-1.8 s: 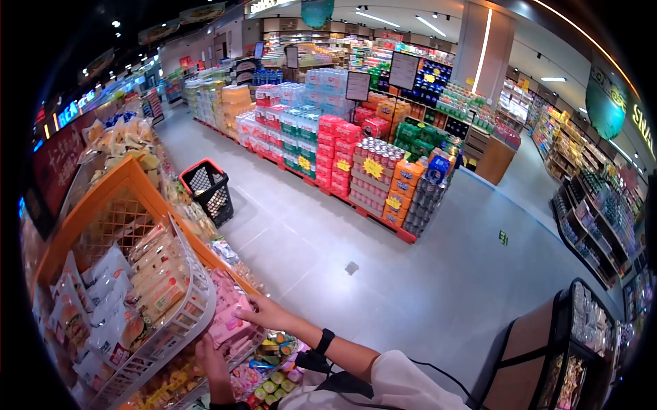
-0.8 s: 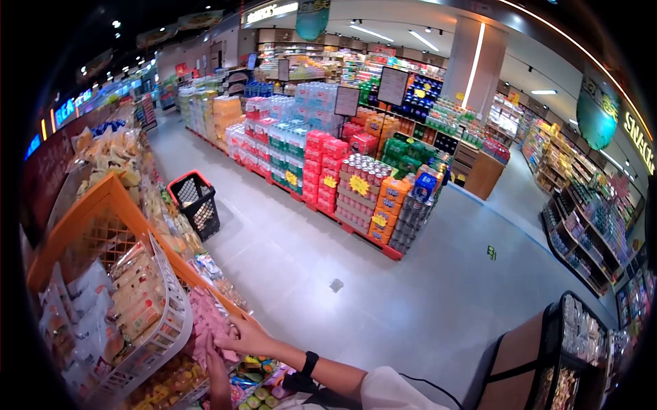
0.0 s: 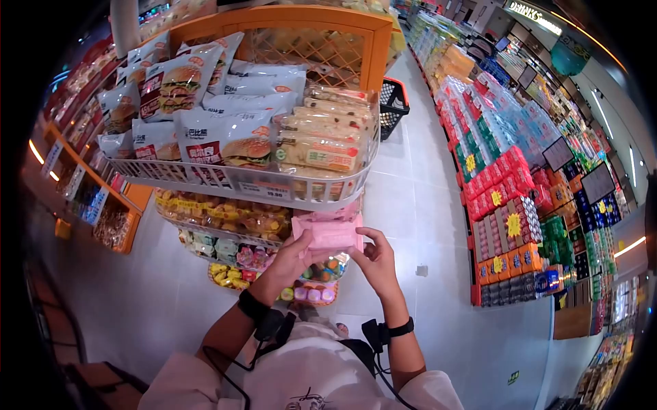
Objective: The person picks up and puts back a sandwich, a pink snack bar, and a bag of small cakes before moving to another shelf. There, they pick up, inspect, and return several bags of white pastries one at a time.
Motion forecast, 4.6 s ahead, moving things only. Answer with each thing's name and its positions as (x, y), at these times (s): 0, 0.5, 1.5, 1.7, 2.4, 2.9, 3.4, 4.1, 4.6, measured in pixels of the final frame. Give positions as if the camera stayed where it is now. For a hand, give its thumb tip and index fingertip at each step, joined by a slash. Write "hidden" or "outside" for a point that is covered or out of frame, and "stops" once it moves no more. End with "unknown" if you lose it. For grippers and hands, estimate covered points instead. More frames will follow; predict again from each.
pink snack bar: (328, 233) (316, 234) (311, 239) (308, 244) (385, 187) (360, 166) (346, 168) (358, 169) hidden
left hand: (308, 226)/(327, 219) (290, 216)/(316, 232) (295, 238)/(304, 227) (298, 245)/(307, 227) (293, 222)/(288, 213) (324, 223)/(317, 210) (337, 226)/(339, 193) (342, 219)/(337, 198) (337, 231)/(321, 207)
right hand: (347, 254)/(356, 232) (338, 239)/(341, 237) (314, 252)/(333, 222) (324, 254)/(333, 227) (387, 189)/(393, 187) (365, 170)/(372, 166) (349, 168)/(346, 163) (369, 161)/(370, 160) (389, 158)/(392, 151)

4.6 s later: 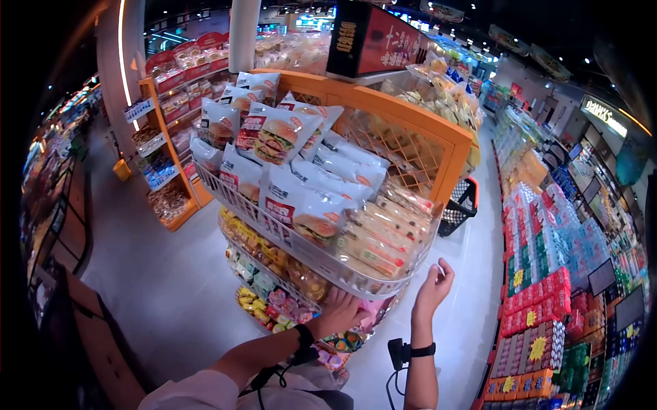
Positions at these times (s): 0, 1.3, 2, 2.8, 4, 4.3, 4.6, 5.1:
left hand: (367, 314)/(361, 289) (375, 263)/(387, 223) (371, 265)/(383, 222) (308, 207)/(311, 178) (305, 199)/(296, 191) (302, 199)/(294, 192) (295, 191)/(295, 168) (261, 168)/(256, 130)
right hand: (435, 267)/(440, 261) (401, 198)/(422, 201) (395, 191)/(409, 203) (311, 223)/(330, 197) (332, 211)/(334, 206) (334, 212)/(340, 209) (304, 203)/(315, 177) (267, 196)/(289, 171)

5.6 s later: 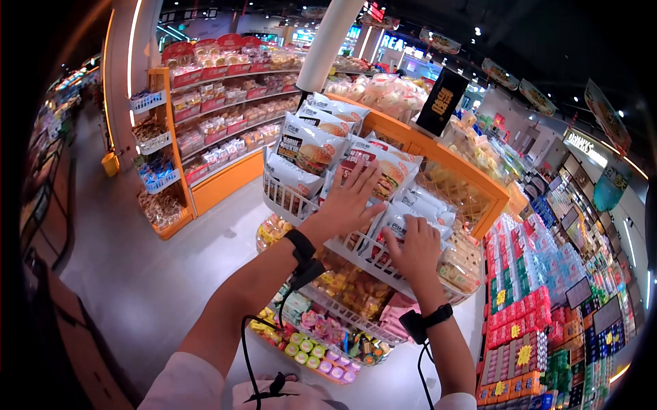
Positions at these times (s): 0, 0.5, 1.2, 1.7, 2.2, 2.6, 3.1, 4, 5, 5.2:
left hand: (382, 206)/(377, 169) (381, 207)/(376, 170) (380, 208)/(369, 170) (378, 209)/(373, 177) (379, 207)/(376, 180) (377, 205)/(371, 182) (375, 206)/(369, 184) (373, 207)/(367, 185) (322, 271)/(326, 257) (326, 267)/(332, 257)
right hand: (387, 232)/(408, 221) (388, 231)/(408, 218) (397, 226)/(407, 215) (399, 229)/(408, 227) (392, 229)/(408, 220) (387, 231)/(406, 219) (384, 232)/(405, 223) (389, 227)/(417, 229) (328, 280)/(331, 276) (336, 281)/(344, 274)

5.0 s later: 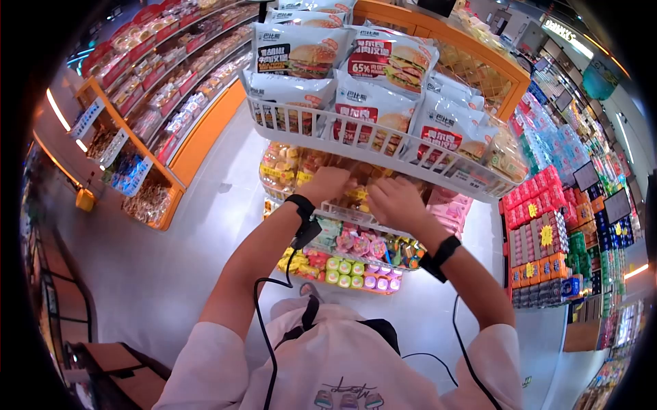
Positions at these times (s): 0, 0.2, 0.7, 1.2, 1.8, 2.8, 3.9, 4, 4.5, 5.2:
clear bag of small cakes with yellow label: (359, 197) (359, 197) (366, 189) (354, 186) (340, 196) (338, 212) (347, 229) (349, 225) (339, 215) (357, 188)
left hand: (350, 189)/(348, 172) (352, 184)/(354, 170) (357, 176)/(361, 161) (334, 164)/(346, 171) (333, 188)/(346, 189) (318, 198)/(330, 198) (337, 220)/(349, 224) (339, 224)/(346, 219) (323, 206)/(326, 206) (343, 185)/(336, 174)
right hand: (371, 200)/(374, 194) (372, 196)/(375, 185) (381, 188)/(390, 173) (364, 187)/(369, 179) (350, 204)/(350, 193) (358, 211)/(358, 210) (366, 209)/(363, 206) (365, 208)/(365, 204) (351, 216)/(353, 205) (373, 189)/(381, 186)

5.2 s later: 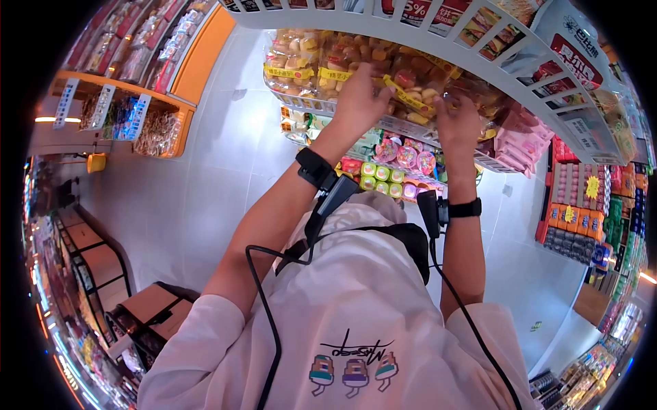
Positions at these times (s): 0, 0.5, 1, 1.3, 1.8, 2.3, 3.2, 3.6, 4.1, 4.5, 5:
clear bag of small cakes with yellow label: (414, 94) (408, 97) (410, 98) (413, 98) (413, 99) (427, 99) (385, 124) (387, 130) (394, 136) (382, 121) (374, 121)
left hand: (392, 88)/(380, 71) (394, 92)/(383, 82) (392, 90)/(379, 85) (393, 91)/(370, 80) (407, 89)/(391, 83) (409, 82)/(393, 69) (377, 102)/(386, 105) (379, 110)/(388, 113) (395, 163)/(393, 110) (383, 138)/(375, 101) (376, 132)/(374, 111)
right hand: (438, 98)/(448, 95) (438, 98)/(447, 89) (415, 99)/(440, 95) (443, 64)/(471, 58) (438, 73)/(449, 61) (474, 97)/(480, 76) (452, 112)/(425, 127) (440, 110)/(423, 136) (446, 119)/(430, 142) (429, 120)/(422, 129) (403, 143)/(414, 126)

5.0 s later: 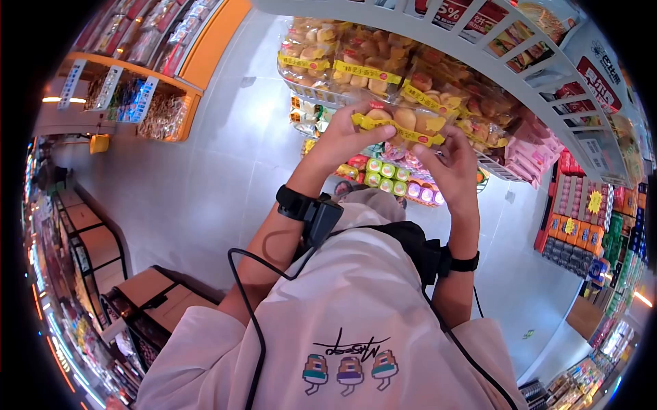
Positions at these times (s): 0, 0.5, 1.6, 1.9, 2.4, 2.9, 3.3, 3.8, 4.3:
clear bag of small cakes with yellow label: (398, 123) (408, 139) (432, 99) (452, 113) stops
left hand: (392, 131)/(391, 110) (407, 154)/(403, 123) (419, 78)/(415, 51) (429, 119)/(420, 81) (446, 118)/(441, 86) (448, 112)/(439, 89) (449, 114)/(448, 77) (424, 85)/(418, 69) (357, 32)/(357, 4)
right hand: (419, 145)/(430, 129) (426, 151)/(434, 135) (458, 71)/(472, 63) (463, 82)/(472, 76) (489, 103)/(498, 91) (456, 100)/(468, 89) (465, 93)/(472, 78) (545, 119)/(569, 111) (521, 68)/(563, 54)

